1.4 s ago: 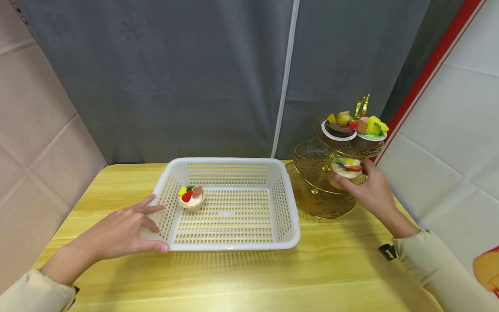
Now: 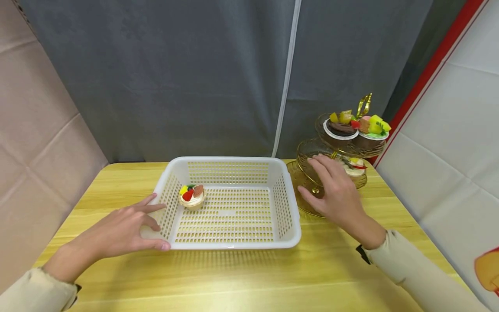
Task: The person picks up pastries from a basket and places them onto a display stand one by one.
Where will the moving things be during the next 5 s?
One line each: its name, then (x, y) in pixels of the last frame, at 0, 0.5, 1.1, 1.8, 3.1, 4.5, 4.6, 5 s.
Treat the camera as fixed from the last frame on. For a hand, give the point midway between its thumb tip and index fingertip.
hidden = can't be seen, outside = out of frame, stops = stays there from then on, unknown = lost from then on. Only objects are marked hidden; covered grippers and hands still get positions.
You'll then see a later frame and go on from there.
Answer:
right hand: (304, 174) (269, 174) (248, 175) (224, 176) (195, 193) (189, 197) stops

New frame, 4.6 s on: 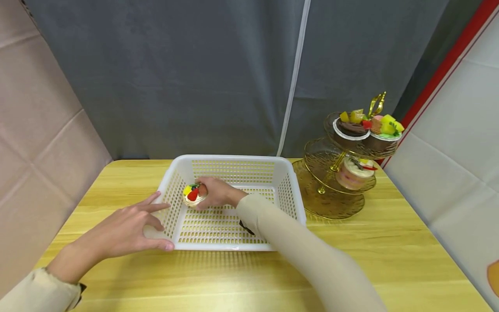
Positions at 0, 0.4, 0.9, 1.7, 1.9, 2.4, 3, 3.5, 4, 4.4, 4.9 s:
cream tart with strawberry and yellow fruit: (196, 195) (197, 195) (193, 189) (202, 178) (213, 174) (245, 172) (280, 168) (308, 167) (324, 168) (330, 166) (328, 168)
right hand: (193, 196) (197, 197) (192, 193) (199, 179) (210, 176) (241, 173) (278, 168) (306, 167) (323, 166) (329, 164) (326, 170)

